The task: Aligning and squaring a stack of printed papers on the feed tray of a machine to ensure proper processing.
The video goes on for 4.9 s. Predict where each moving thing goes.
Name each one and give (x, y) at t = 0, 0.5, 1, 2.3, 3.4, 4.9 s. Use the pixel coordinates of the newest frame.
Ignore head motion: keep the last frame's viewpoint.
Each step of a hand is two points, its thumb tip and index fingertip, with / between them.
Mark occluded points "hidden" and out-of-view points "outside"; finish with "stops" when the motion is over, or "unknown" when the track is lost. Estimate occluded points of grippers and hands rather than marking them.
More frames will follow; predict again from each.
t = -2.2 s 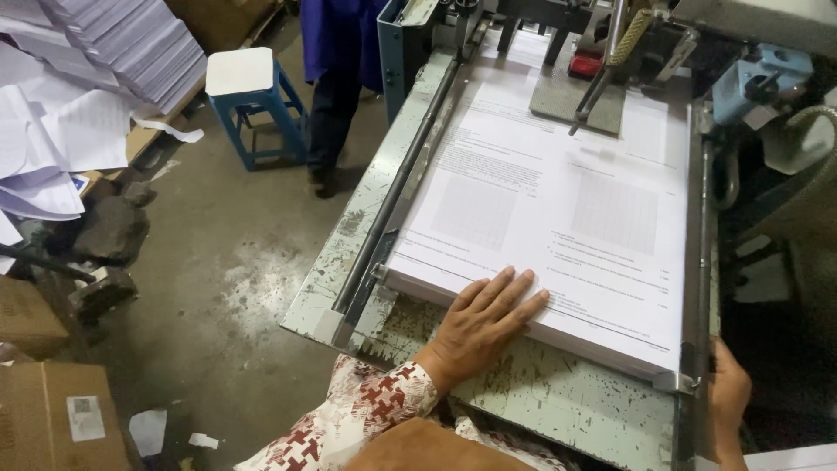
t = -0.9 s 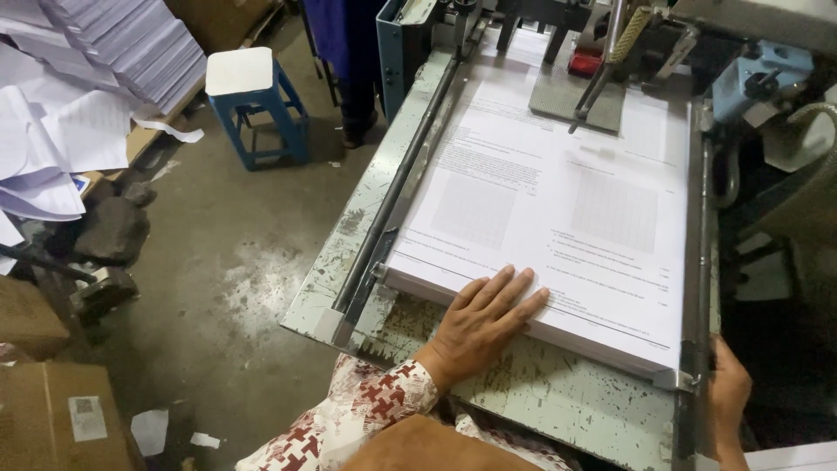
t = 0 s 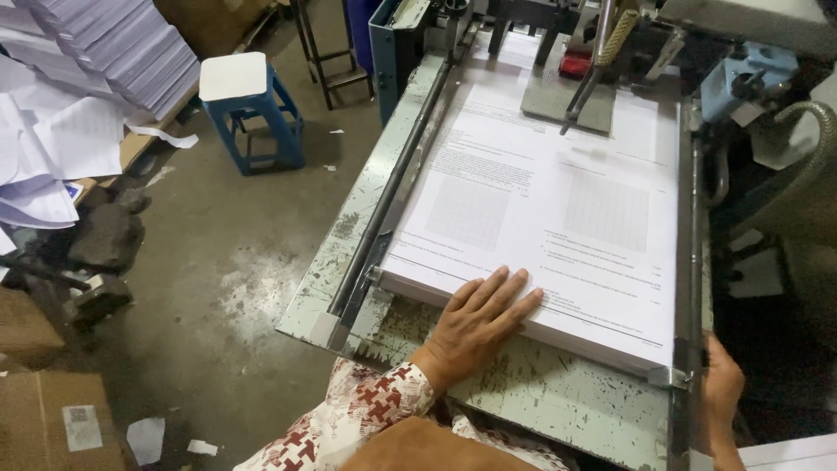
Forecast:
left hand: (510, 312)/(538, 293) (509, 312)/(539, 293) (509, 312)/(539, 293) (499, 308)/(539, 292) (508, 312)/(539, 293) (492, 309)/(537, 293)

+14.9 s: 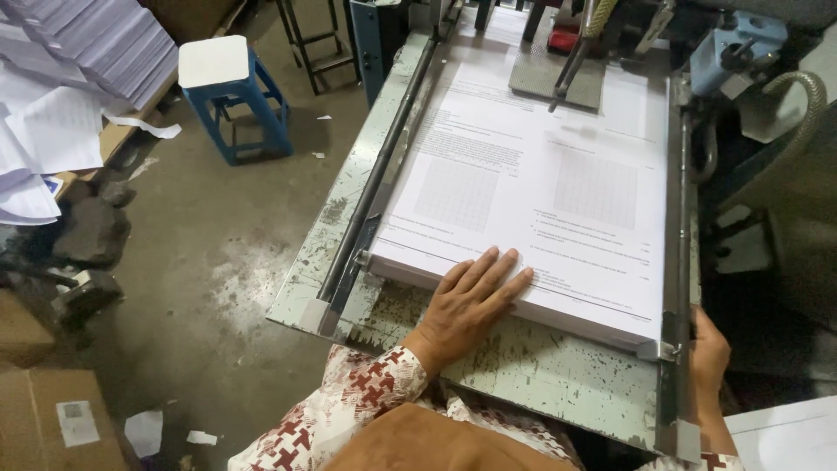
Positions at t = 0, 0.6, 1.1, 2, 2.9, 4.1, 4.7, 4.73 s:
right hand: (668, 320)/(670, 309) (670, 317)/(665, 309) (675, 318)/(672, 302) (692, 322)/(685, 310) (692, 320)/(688, 310) (689, 312)/(687, 302) (679, 317)/(677, 304) (677, 317)/(676, 304)

